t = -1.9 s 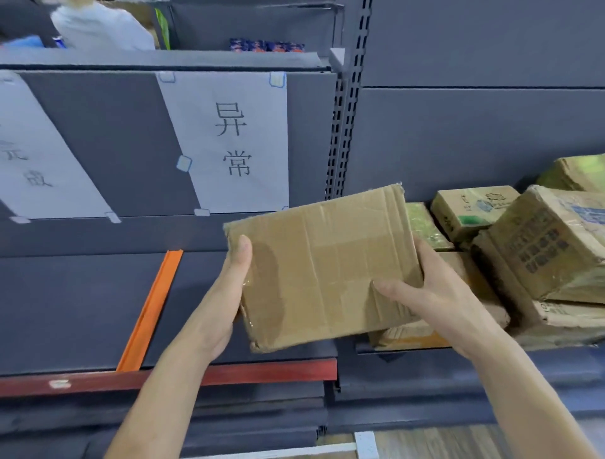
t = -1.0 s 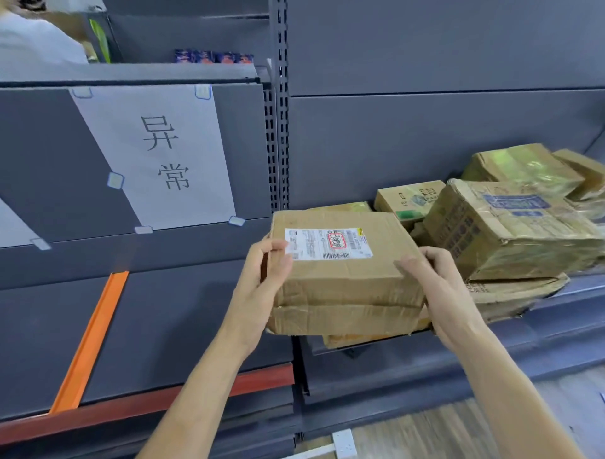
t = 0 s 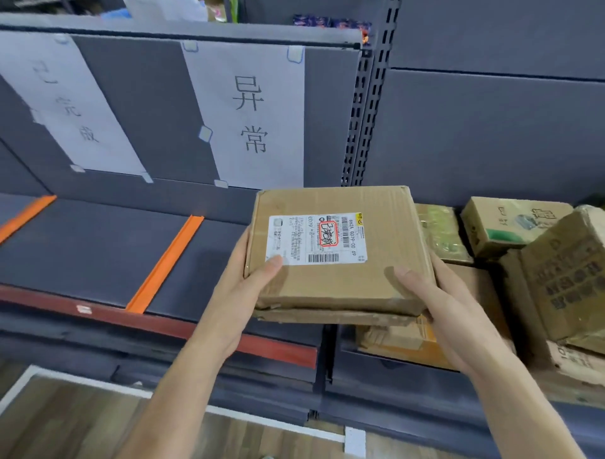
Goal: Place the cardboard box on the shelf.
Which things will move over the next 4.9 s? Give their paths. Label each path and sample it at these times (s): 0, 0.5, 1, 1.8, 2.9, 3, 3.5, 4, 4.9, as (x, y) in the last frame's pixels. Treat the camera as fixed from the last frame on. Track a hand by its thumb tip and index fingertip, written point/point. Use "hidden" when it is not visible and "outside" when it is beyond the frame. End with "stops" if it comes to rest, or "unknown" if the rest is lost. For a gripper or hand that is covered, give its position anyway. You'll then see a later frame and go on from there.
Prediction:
plain brown cardboard box with white label: (337, 252) (238, 286) (113, 320) (63, 270) (92, 244) (92, 243) (92, 237) (97, 231) (101, 220)
left hand: (283, 256)/(267, 220) (151, 309)/(141, 275) outside outside outside/(1, 208) outside/(1, 206) outside/(1, 196) outside/(9, 193) (2, 189)/(22, 188)
right hand: (400, 271)/(396, 241) (258, 289)/(262, 262) (78, 332)/(87, 310) (38, 245)/(43, 237) (44, 223)/(65, 218) (47, 224)/(64, 218) (60, 216)/(84, 214) (61, 211)/(83, 209) (55, 194)/(77, 199)

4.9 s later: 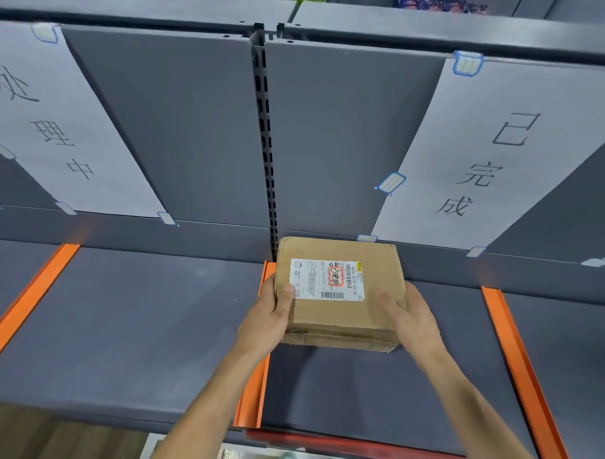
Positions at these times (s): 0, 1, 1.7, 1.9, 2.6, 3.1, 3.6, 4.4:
left hand: (289, 281)/(285, 269) (387, 337)/(383, 291) outside outside outside outside outside outside
right hand: (381, 291)/(383, 288) (449, 366)/(470, 328) outside outside outside outside outside outside

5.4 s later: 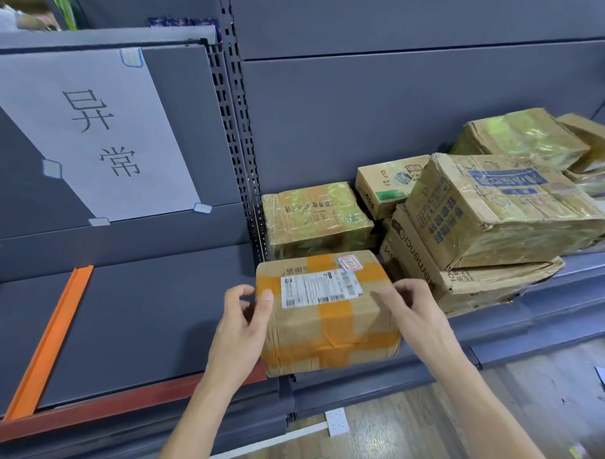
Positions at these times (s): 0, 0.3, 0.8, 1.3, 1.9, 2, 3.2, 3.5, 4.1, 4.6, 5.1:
cardboard box with orange tape: (326, 310) (324, 317) (318, 313) (231, 322) outside outside outside outside outside outside outside
left hand: (266, 288)/(258, 285) (280, 310)/(271, 295) (279, 305)/(266, 287) (156, 344)/(146, 333) outside outside outside outside outside outside outside
right hand: (386, 282)/(391, 289) (374, 303)/(373, 303) (366, 292)/(358, 296) (265, 297)/(268, 306) outside outside outside outside outside outside outside

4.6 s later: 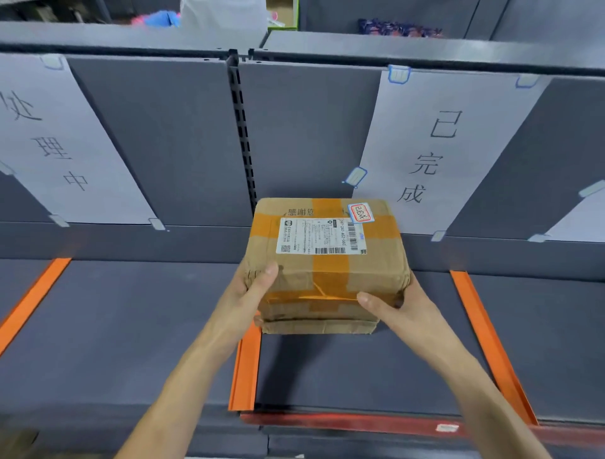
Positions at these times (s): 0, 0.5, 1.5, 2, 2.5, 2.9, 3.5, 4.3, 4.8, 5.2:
cardboard box with orange tape: (327, 254) (326, 249) (323, 246) (325, 247) (322, 242) (311, 243) (311, 243) (311, 243) hidden hidden
left hand: (273, 261)/(279, 243) (298, 292)/(279, 265) (269, 306)/(270, 285) (281, 304)/(275, 292) (273, 304)/(270, 297) (268, 319)/(266, 293) (347, 362)/(341, 326) outside outside outside
right hand: (360, 294)/(384, 252) (368, 304)/(380, 274) (365, 308)/(371, 291) (360, 308)/(372, 292) (365, 305)/(370, 292) (373, 313)/(376, 293) (427, 361)/(442, 316) outside outside outside

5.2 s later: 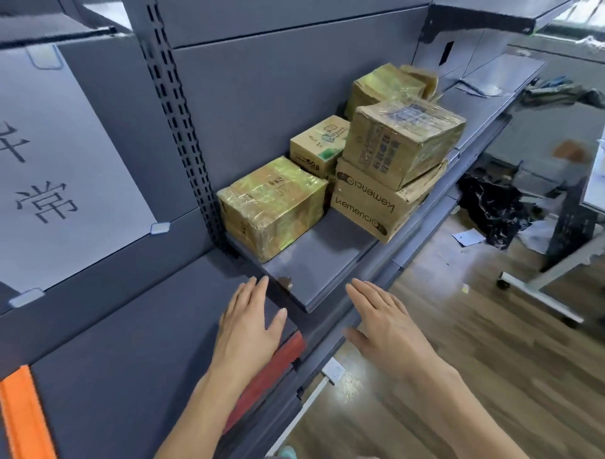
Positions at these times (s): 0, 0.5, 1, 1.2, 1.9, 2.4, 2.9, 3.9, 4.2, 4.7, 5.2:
cardboard box wrapped in glossy yellow-green tape: (274, 206) (274, 206) (269, 209) (272, 211) (281, 220) (291, 227) (287, 237) (283, 244) (289, 245) (294, 245) (292, 260)
left hand: (280, 304)/(260, 270) (272, 248)/(242, 233) (264, 206)/(243, 212) (274, 209)/(252, 208) (253, 206)/(245, 215) (258, 219)/(255, 227) (281, 237)/(250, 242) (293, 236)/(246, 248) (267, 224)/(255, 224) (296, 234)/(286, 238) (314, 251)/(297, 258)
right hand: (342, 321)/(347, 275) (326, 227)/(319, 196) (307, 195)/(304, 176) (312, 187)/(317, 168) (340, 178)/(325, 173) (349, 173)/(335, 183) (330, 207)/(323, 194) (308, 212)/(309, 185) (310, 222)/(328, 224) (333, 224)/(325, 234) (333, 234)/(326, 238)

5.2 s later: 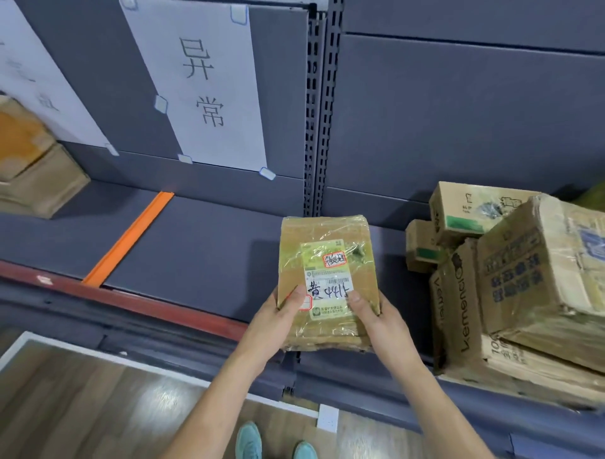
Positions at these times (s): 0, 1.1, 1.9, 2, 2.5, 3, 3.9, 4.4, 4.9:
cardboard box wrapped in glossy yellow-green tape: (327, 282) outside outside outside outside outside outside outside outside
left hand: (305, 282)/(302, 276) outside outside outside outside outside outside outside outside
right hand: (350, 292)/(349, 290) (9, 386)/(31, 370) outside outside outside outside outside outside outside

